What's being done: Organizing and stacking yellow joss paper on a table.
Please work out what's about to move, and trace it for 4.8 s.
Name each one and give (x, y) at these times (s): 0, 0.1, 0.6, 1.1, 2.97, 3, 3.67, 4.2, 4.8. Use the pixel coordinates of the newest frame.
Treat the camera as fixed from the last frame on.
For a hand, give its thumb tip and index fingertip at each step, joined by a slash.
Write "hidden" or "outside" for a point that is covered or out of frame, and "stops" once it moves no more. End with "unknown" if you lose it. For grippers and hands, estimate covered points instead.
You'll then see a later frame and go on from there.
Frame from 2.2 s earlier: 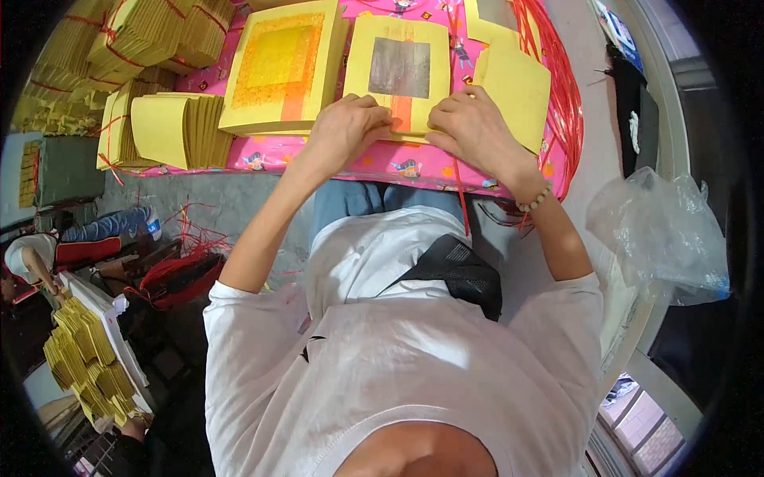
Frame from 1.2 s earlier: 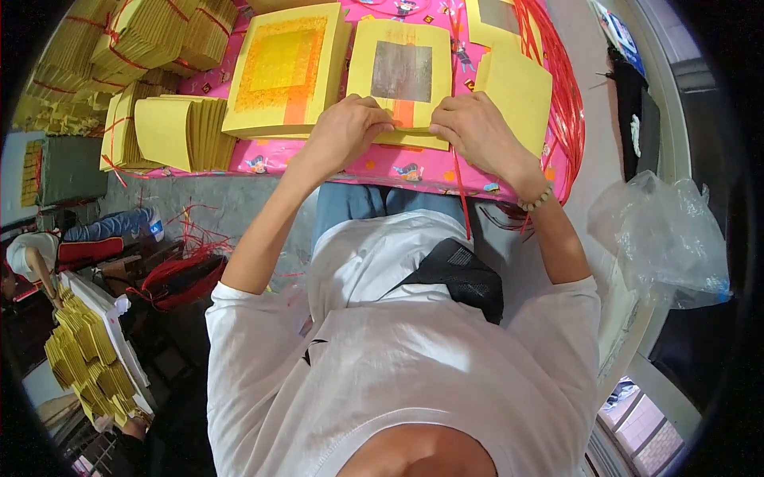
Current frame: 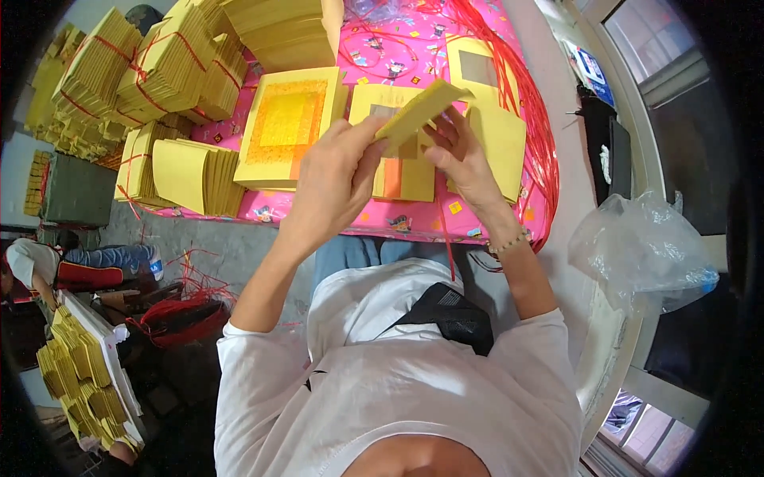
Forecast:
yellow joss paper sheaf with silver foil: (415, 116) (416, 128) (421, 148) (430, 166) (414, 132) (411, 134) (402, 149) (422, 182) (449, 206)
left hand: (380, 146)/(384, 125) (390, 152)/(394, 131) (396, 154)/(374, 111) (405, 169)/(400, 136) (394, 137)/(390, 115) (393, 139)/(388, 118) (384, 154)/(378, 131) (404, 178)/(398, 144) (436, 192)/(432, 157)
right hand: (425, 151)/(440, 108) (424, 157)/(431, 107) (420, 179)/(427, 140) (427, 186)/(437, 151) (421, 151)/(427, 124) (419, 153)/(425, 125) (410, 165)/(419, 142) (445, 183)/(436, 168) (501, 173)/(488, 172)

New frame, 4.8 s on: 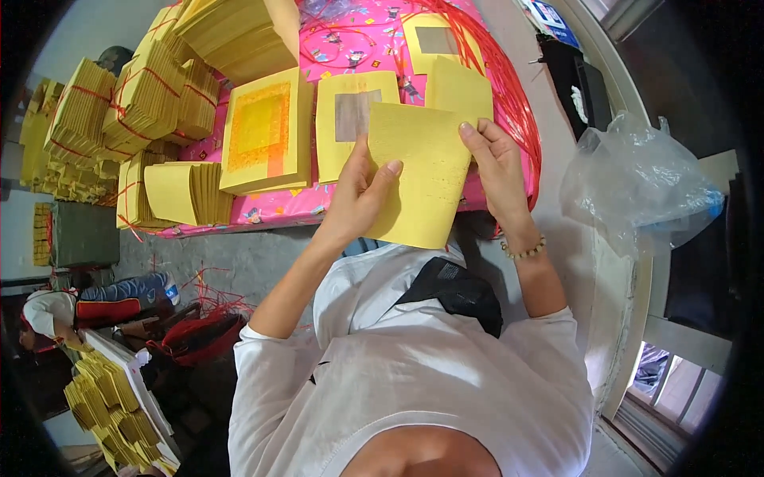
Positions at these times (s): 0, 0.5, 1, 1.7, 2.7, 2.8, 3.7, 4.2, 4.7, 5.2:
yellow joss paper sheaf with silver foil: (418, 173) (438, 167) (437, 139) (469, 103) (461, 114) (461, 115) (458, 119) (455, 114) (446, 102) (446, 102)
left hand: (400, 161)/(393, 129) (417, 153)/(414, 125) (414, 128)/(409, 95) (450, 88)/(441, 73) (451, 107)/(440, 101) (452, 107)/(442, 102) (451, 113)/(435, 89) (432, 106)/(428, 92) (362, 172)/(360, 145) (356, 181)/(357, 161)
right hand: (463, 130)/(451, 132) (460, 165)/(448, 165) (455, 171)/(443, 164) (498, 124)/(487, 116) (482, 124)/(493, 117) (483, 124)/(492, 117) (468, 120)/(482, 94) (471, 114)/(483, 87) (442, 107)/(445, 86) (397, 176)/(397, 158)

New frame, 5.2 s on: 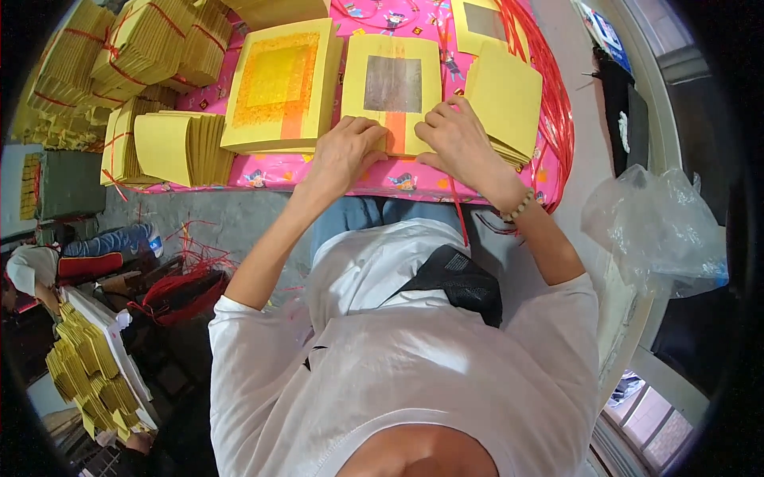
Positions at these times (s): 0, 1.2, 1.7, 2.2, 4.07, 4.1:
yellow joss paper sheaf with silver foil: (393, 93) (393, 89) (401, 68) (420, 84) (435, 133) (435, 134)
left hand: (378, 155)/(384, 132) (385, 145)/(383, 131) (367, 96)/(381, 76) (372, 112)/(381, 88) (403, 132)/(402, 104) (403, 132)/(402, 105)
right hand: (425, 156)/(428, 137) (426, 142)/(434, 138) (442, 108)/(449, 83) (439, 106)/(441, 59) (440, 144)/(451, 105) (440, 144)/(451, 105)

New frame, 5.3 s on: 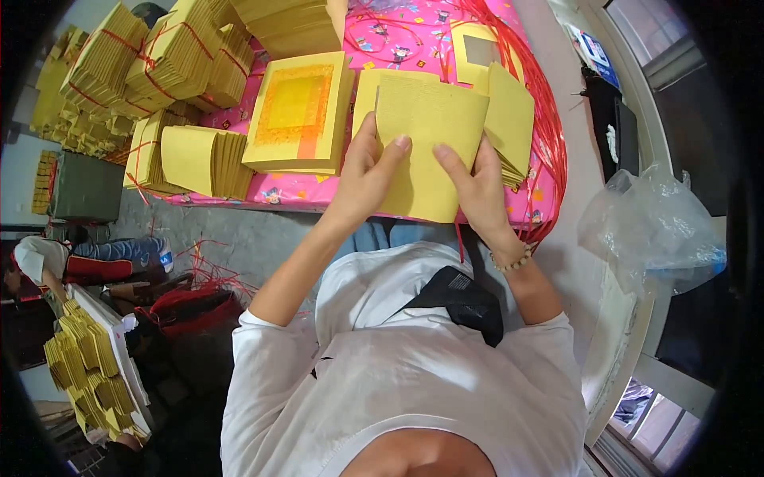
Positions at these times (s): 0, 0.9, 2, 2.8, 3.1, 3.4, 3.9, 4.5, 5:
yellow joss paper sheaf with silver foil: (427, 148) (450, 168) (450, 170) (435, 145) (492, 140) (523, 98) (495, 124) (493, 129) (492, 134)
left hand: (410, 138)/(405, 106) (432, 153)/(427, 120) (434, 150)/(431, 117) (422, 129)/(420, 107) (485, 120)/(481, 97) (521, 86)/(508, 75) (490, 115)/(483, 108) (493, 121)/(475, 101) (490, 127)/(492, 109)
right hand: (438, 147)/(447, 118) (494, 142)/(480, 131) (480, 176)/(471, 162) (464, 199)/(458, 187) (536, 138)/(526, 129) (554, 98)/(544, 100) (523, 116)/(524, 119) (513, 125)/(527, 105) (509, 130)/(523, 109)

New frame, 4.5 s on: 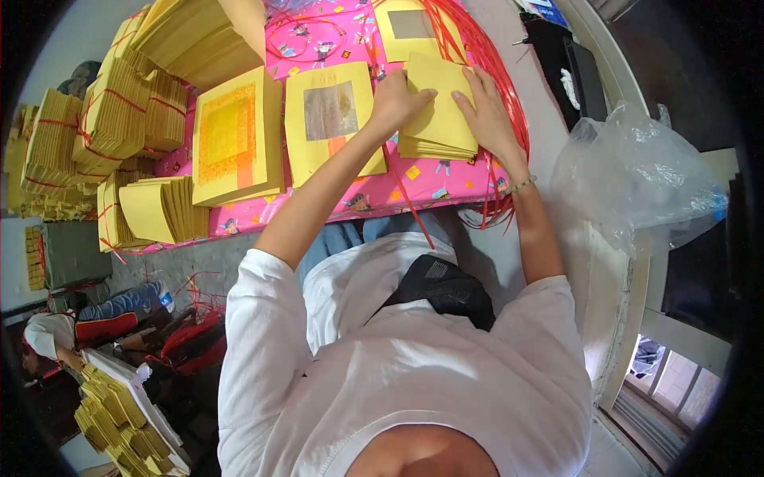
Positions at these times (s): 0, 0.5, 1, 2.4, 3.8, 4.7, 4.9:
yellow joss paper sheaf with silver foil: (438, 103) (437, 107) (439, 104) (437, 83) stops
yellow joss paper sheaf with silver foil: (332, 119) (332, 119) (332, 119) (323, 123) (322, 119) (298, 142) (307, 141)
left hand: (433, 94)/(412, 77) (432, 102)/(429, 82) (425, 89)/(422, 73) (335, 176)/(335, 166) (340, 168)/(339, 155) (286, 160)/(300, 138) (309, 156)/(311, 142)
right hand: (456, 94)/(468, 68) (455, 99)/(466, 74) (458, 91)/(467, 68) (373, 168)/(373, 158) (373, 161)/(371, 154) (333, 149)/(344, 91) (340, 159)/(337, 130)

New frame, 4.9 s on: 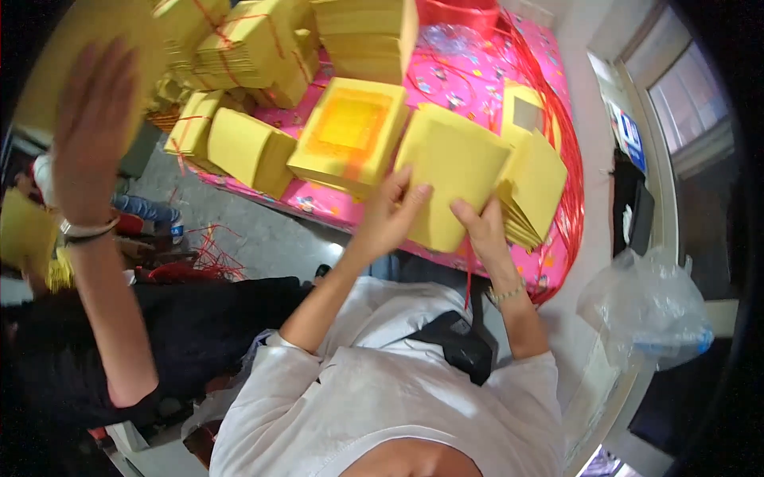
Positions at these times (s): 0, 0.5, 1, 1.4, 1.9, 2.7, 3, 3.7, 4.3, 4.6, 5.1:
yellow joss paper sheaf with silver foil: (446, 176) (485, 223) (519, 261) (524, 262) (520, 265) (525, 266) (520, 260) (515, 267) (525, 244) (528, 250) (521, 259)
left hand: (430, 187)/(434, 177) (458, 227)/(454, 222) (507, 261)/(511, 224) (507, 268)/(509, 243) (510, 267)/(511, 243) (509, 266)/(508, 237) (504, 261)/(504, 232) (504, 267)/(507, 233) (529, 237)/(528, 218) (527, 245)/(528, 210) (519, 256)/(521, 222)
right hand: (452, 203)/(454, 179) (484, 241)/(492, 220) (520, 274)/(527, 251) (516, 278)/(528, 254) (520, 278)/(532, 254) (543, 268)/(551, 245) (542, 268)/(550, 239) (540, 268)/(540, 244) (557, 238)/(546, 224) (560, 248)/(550, 231) (571, 240)/(560, 231)

